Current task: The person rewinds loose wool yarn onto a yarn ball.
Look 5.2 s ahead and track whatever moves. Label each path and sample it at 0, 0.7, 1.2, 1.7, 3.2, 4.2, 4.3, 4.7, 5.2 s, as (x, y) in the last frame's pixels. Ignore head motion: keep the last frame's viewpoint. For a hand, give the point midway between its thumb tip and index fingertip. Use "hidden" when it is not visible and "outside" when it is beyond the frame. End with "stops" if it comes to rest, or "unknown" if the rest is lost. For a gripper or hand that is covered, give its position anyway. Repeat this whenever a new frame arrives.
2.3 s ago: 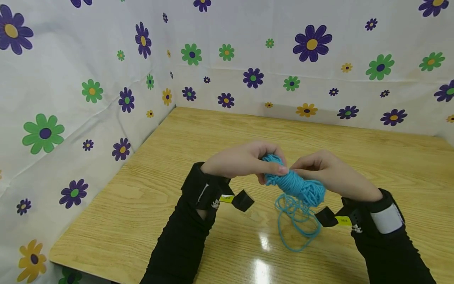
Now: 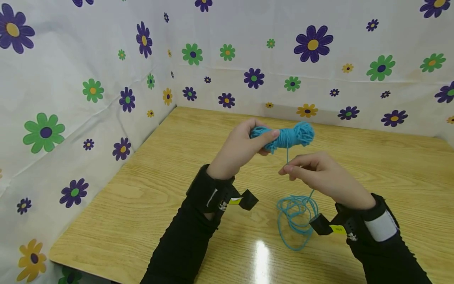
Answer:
blue yarn ball: (284, 137) (295, 155) (294, 183) (291, 184) (275, 138) (285, 139) (288, 145) (294, 172) (291, 184)
left hand: (264, 134) (273, 148) (275, 169) (275, 173) (257, 134) (264, 136) (266, 140) (273, 160) (274, 171)
right hand: (273, 168) (273, 166) (278, 170) (280, 170) (285, 162) (276, 170) (276, 168) (278, 167) (282, 165)

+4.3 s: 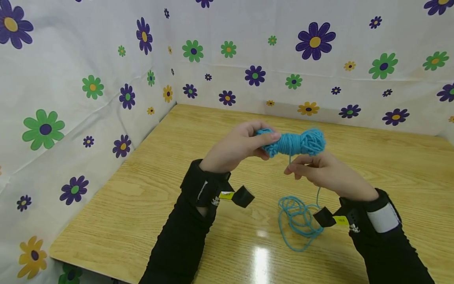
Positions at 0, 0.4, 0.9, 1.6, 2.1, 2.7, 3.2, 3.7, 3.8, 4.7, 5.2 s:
blue yarn ball: (290, 144) (295, 171) (292, 182) (282, 164) (279, 145) (280, 135) (291, 146) (297, 171) (297, 174) (287, 174) (281, 166)
left hand: (268, 138) (274, 159) (275, 170) (268, 155) (263, 140) (261, 132) (270, 140) (275, 160) (274, 162) (272, 165) (266, 158)
right hand: (277, 167) (279, 166) (284, 164) (288, 159) (285, 161) (276, 168) (272, 168) (275, 171) (275, 172) (284, 162) (289, 156)

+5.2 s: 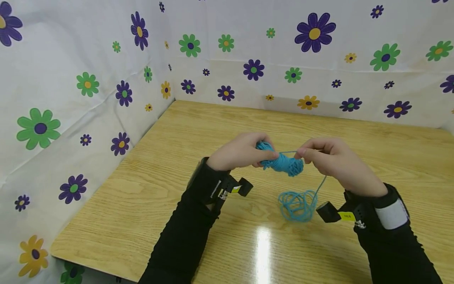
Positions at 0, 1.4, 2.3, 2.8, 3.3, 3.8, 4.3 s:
blue yarn ball: (280, 162) (274, 120) (295, 160) (292, 174) (284, 164) (280, 144) (277, 126)
left hand: (265, 154) (255, 119) (273, 150) (275, 161) (270, 155) (265, 139) (259, 124)
right hand: (288, 152) (264, 172) (271, 158) (281, 155) (285, 153) (283, 154) (273, 163)

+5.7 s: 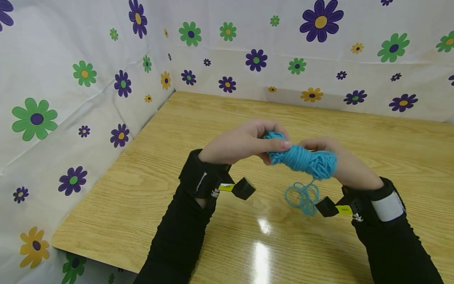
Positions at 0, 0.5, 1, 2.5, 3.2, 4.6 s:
blue yarn ball: (299, 158) (297, 163) (289, 159) (292, 124) (305, 152) (290, 162)
left hand: (276, 146) (277, 151) (274, 149) (270, 121) (281, 142) (276, 153)
right hand: (281, 154) (290, 147) (291, 145) (270, 160) (275, 155) (290, 150)

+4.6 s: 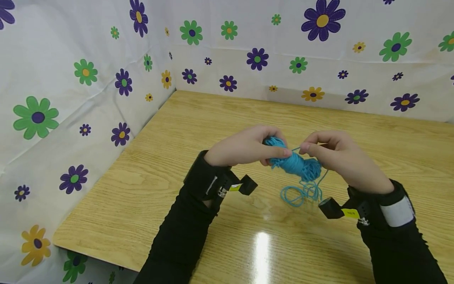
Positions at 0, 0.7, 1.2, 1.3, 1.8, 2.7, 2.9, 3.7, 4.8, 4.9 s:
blue yarn ball: (292, 162) (283, 134) (279, 115) (280, 113) (292, 118) (299, 165) (295, 165) (287, 150) (290, 122) (292, 123)
left hand: (277, 152) (266, 129) (260, 113) (260, 111) (268, 115) (279, 152) (278, 153) (272, 143) (269, 119) (271, 119)
right hand: (291, 149) (292, 148) (279, 158) (277, 159) (275, 160) (285, 153) (288, 151) (294, 147) (274, 158) (274, 158)

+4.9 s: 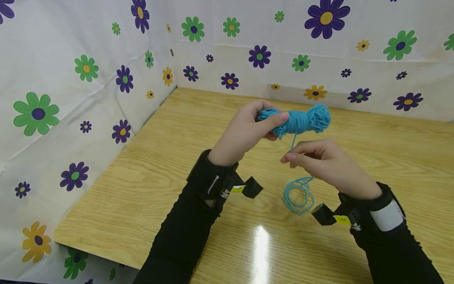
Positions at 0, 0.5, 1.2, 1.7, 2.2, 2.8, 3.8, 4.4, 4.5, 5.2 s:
blue yarn ball: (295, 121) (303, 136) (304, 166) (298, 165) (291, 155) (284, 132) (289, 118) (305, 138) (307, 148) (303, 166)
left hand: (274, 118) (280, 129) (284, 153) (281, 154) (276, 146) (268, 128) (268, 115) (280, 131) (282, 138) (285, 153)
right hand: (276, 157) (281, 148) (287, 152) (292, 151) (295, 149) (288, 153) (281, 156) (280, 150) (282, 152) (291, 151)

